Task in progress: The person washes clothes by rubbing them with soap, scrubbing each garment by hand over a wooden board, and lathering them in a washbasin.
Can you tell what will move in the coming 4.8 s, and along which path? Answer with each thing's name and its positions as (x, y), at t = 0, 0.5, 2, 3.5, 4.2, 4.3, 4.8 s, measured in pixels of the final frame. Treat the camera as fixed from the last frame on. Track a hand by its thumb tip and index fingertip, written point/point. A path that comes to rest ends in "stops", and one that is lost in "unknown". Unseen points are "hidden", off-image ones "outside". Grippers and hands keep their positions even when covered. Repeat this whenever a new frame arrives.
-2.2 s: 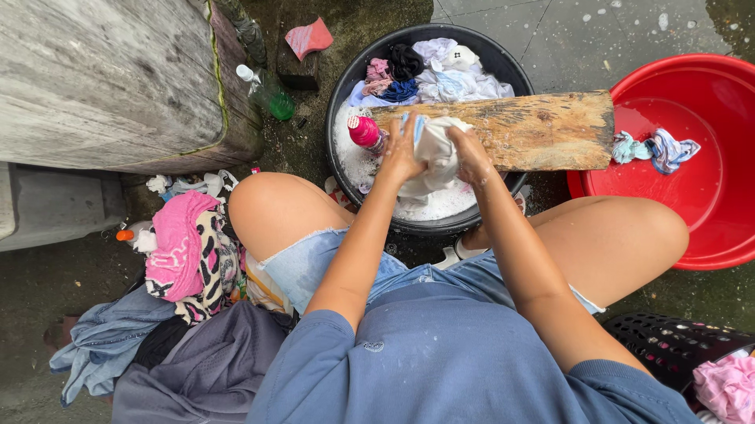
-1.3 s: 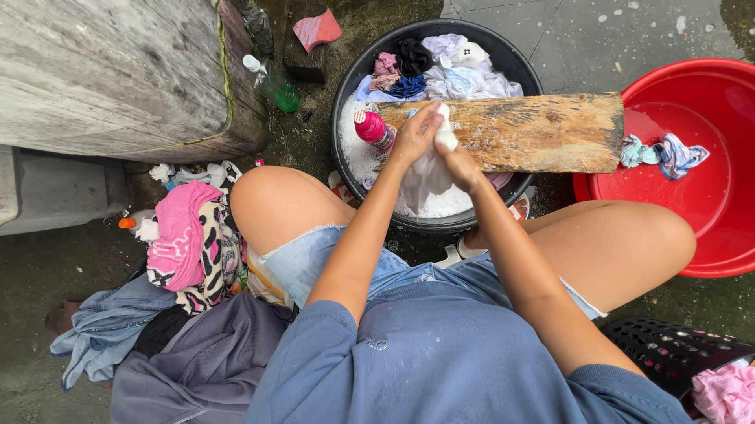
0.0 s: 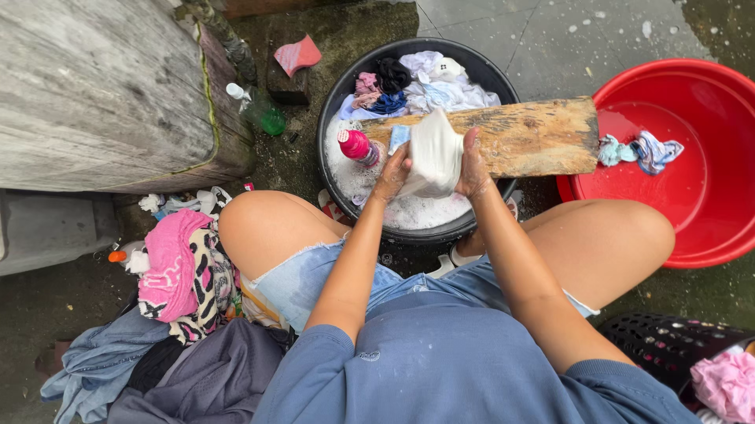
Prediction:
white soapy garment: (433, 155) (426, 163) (430, 158) (441, 185) (441, 133) (437, 146) (426, 151)
left hand: (405, 160)/(412, 133) (423, 122)/(412, 113) (389, 119)/(395, 135) (433, 154)/(456, 161) (431, 151)/(417, 137) (396, 130)/(386, 126) (381, 112)/(373, 93)
right hand: (479, 130)/(427, 132) (435, 142)/(426, 142) (472, 131)/(439, 142) (424, 153)/(423, 135) (486, 113)/(461, 112) (521, 106)/(489, 106) (491, 139)/(454, 139)

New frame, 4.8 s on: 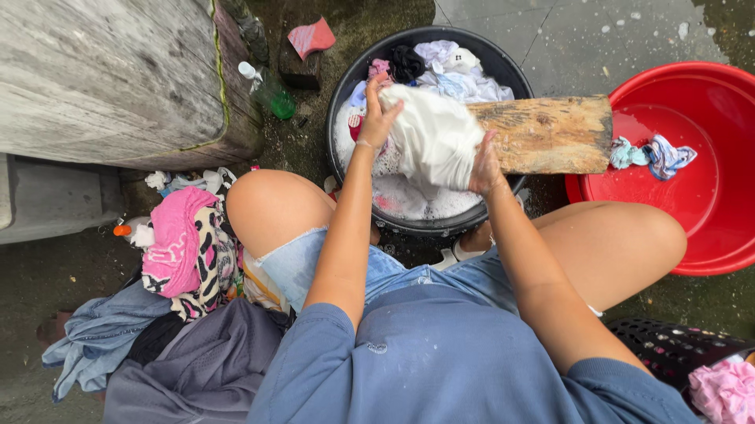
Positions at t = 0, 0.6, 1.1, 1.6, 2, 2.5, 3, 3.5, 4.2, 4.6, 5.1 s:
white soapy garment: (434, 137) (440, 134) (426, 150) (449, 129) (436, 139) (434, 159) (429, 131) (438, 131) (433, 161) (446, 146) (448, 158)
left hand: (391, 94)/(383, 75) (463, 138)/(452, 114) (409, 119)/(406, 117) (431, 167)/(425, 126) (450, 131)/(427, 103) (419, 129)/(435, 115) (435, 118)/(435, 99) (419, 122)/(402, 112) (387, 130)/(389, 102) (432, 147)/(433, 131) (449, 131)/(443, 134)
right hand: (502, 126)/(463, 126) (467, 112)/(434, 111) (453, 116)/(433, 131) (498, 118)/(471, 114) (461, 114)/(436, 115) (432, 134)/(433, 119) (427, 109)/(428, 101) (506, 102)/(478, 101) (481, 134)/(430, 143) (506, 113)/(470, 111) (423, 135)/(418, 136)

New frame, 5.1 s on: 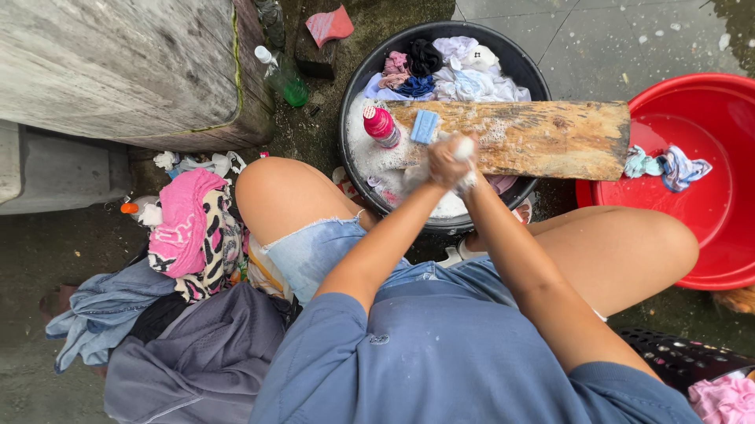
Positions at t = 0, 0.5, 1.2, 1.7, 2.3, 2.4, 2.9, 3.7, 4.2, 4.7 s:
white soapy garment: (460, 159) (455, 140) (452, 165) (441, 149) (442, 162) (443, 160) (463, 132) (443, 163) (447, 148) (448, 137)
left hand: (462, 132)/(456, 135) (443, 150)/(433, 141) (440, 137)/(434, 136) (436, 170)/(432, 146) (436, 130)/(430, 131) (427, 129)/(420, 128) (438, 151)/(431, 132) (442, 146)/(452, 144) (456, 131)/(447, 121) (439, 137)/(419, 124)
right hand: (437, 134)/(432, 135) (469, 121)/(461, 112) (449, 135)/(433, 145) (499, 128)/(437, 127) (447, 133)/(434, 140) (444, 132)/(429, 142) (519, 112)/(468, 110) (429, 126)/(432, 132) (436, 101)/(434, 103) (513, 110)/(485, 109)

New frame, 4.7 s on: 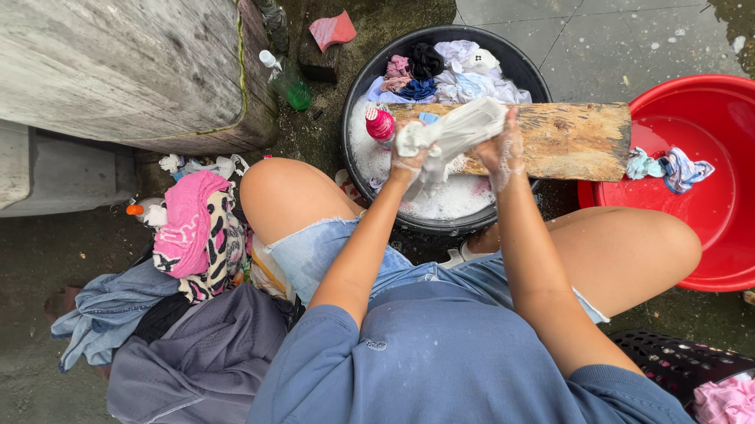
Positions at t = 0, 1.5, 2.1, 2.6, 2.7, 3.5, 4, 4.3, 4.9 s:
white soapy garment: (448, 135) (437, 157) (457, 137) (442, 154) (435, 162) (448, 159) (450, 154) (453, 139) (447, 152)
left hand: (440, 136)/(419, 123) (415, 120)/(410, 124) (445, 146)/(440, 125) (454, 139)/(449, 139) (437, 129)/(434, 131) (464, 141)/(462, 133) (452, 167)/(430, 143) (428, 144)/(412, 127) (430, 136)/(430, 118)
right hand: (513, 107)/(485, 107) (459, 124)/(443, 136) (498, 117)/(469, 115) (451, 141)/(438, 140) (438, 147)/(427, 145) (443, 113)/(440, 115) (478, 132)/(458, 128) (521, 114)/(482, 110) (516, 124)/(459, 127)

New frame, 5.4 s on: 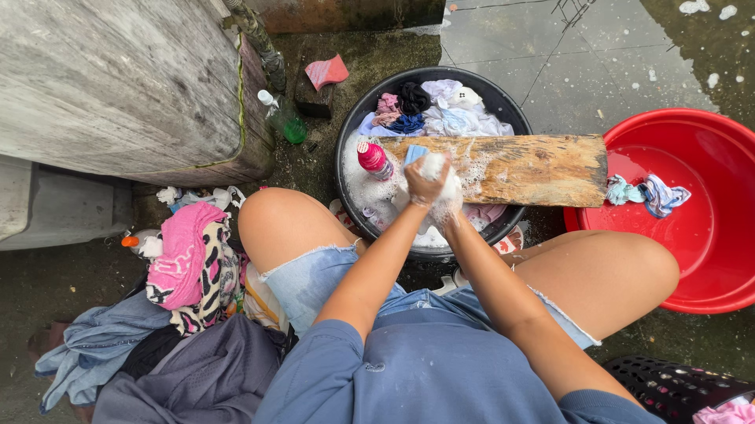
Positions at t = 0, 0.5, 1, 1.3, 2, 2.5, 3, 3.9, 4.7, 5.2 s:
white soapy garment: (441, 184) (433, 185) (461, 165) (442, 184) (424, 192) (435, 211) (431, 186) (444, 179) (440, 184) (431, 193)
left hand: (447, 159)/(436, 149) (400, 149)/(396, 152) (440, 179)/(435, 153) (435, 160)/(431, 151) (421, 164)/(420, 161) (438, 198)/(441, 200) (435, 167)/(439, 170) (418, 162)/(405, 156) (415, 202)/(410, 173) (429, 163)/(409, 156)
right hand: (440, 165)/(426, 167) (471, 160)/(437, 163) (527, 136)/(487, 132) (434, 171)/(428, 168) (442, 172)/(431, 169) (424, 167)/(424, 178) (425, 152)/(424, 171) (502, 169)/(476, 164) (510, 152)/(452, 157) (429, 176)/(422, 175)

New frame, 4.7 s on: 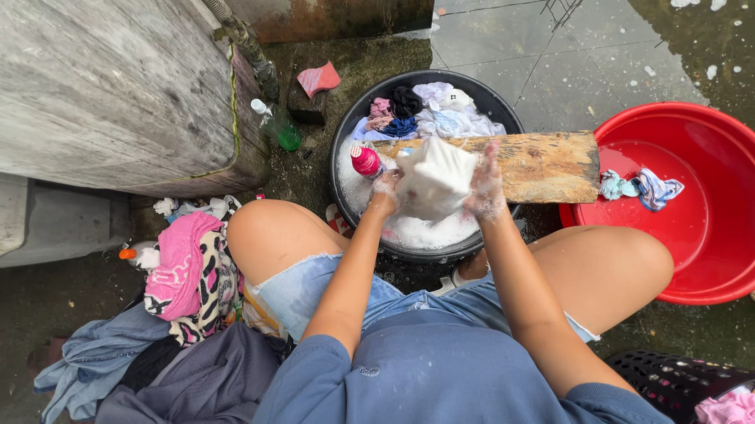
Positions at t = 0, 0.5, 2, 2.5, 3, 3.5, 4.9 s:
white soapy garment: (434, 178) (425, 187) (418, 190) (428, 212) (436, 183) (440, 177) (429, 185)
left hand: (410, 197)/(404, 167) (422, 157)/(403, 150) (399, 150)/(402, 158) (448, 212)/(442, 213) (451, 175)/(441, 162) (408, 151)/(388, 144) (434, 172)/(419, 158)
right hand: (501, 144)/(445, 150) (422, 169)/(416, 169) (403, 174)/(408, 171) (421, 165)/(412, 167) (444, 153)/(434, 150) (509, 152)/(485, 146) (437, 167)/(418, 165)

